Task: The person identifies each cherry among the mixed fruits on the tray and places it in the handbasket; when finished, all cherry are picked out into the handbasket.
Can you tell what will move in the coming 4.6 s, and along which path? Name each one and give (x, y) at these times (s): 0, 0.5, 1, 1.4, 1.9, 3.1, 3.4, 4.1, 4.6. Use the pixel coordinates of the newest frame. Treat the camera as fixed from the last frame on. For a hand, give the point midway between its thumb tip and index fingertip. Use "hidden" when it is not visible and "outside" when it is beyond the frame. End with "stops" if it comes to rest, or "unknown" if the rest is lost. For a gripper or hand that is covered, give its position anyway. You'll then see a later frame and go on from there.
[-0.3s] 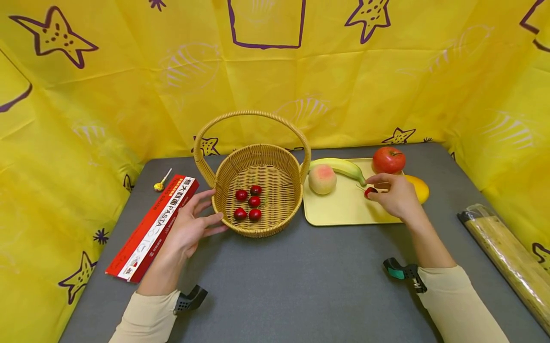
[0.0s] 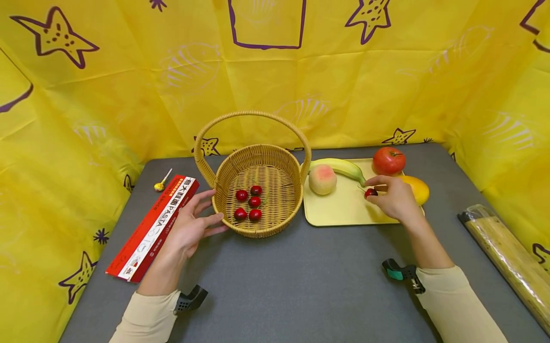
red cherry: (370, 193) (367, 197) (364, 200) (363, 199) (361, 198) (348, 193) (342, 192) (314, 193) (291, 190)
right hand: (364, 192) (363, 197) (361, 202) (360, 201) (357, 200) (346, 194) (340, 193) (312, 195) (288, 193)

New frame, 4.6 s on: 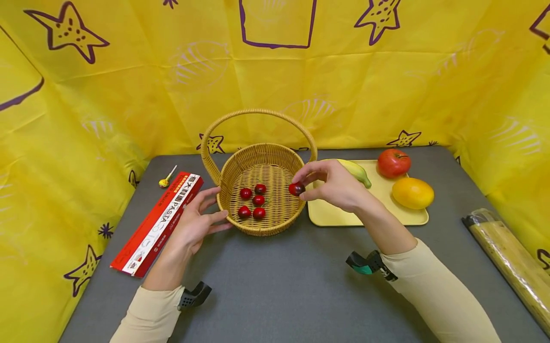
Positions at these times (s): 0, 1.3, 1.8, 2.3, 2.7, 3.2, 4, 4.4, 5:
red cherry: (297, 189) (255, 171) (246, 168) (246, 168) (246, 175) (248, 180) (248, 185) stops
right hand: (294, 192) (252, 173) (243, 171) (243, 169) (243, 174) (246, 180) (244, 179) (240, 179) (244, 189)

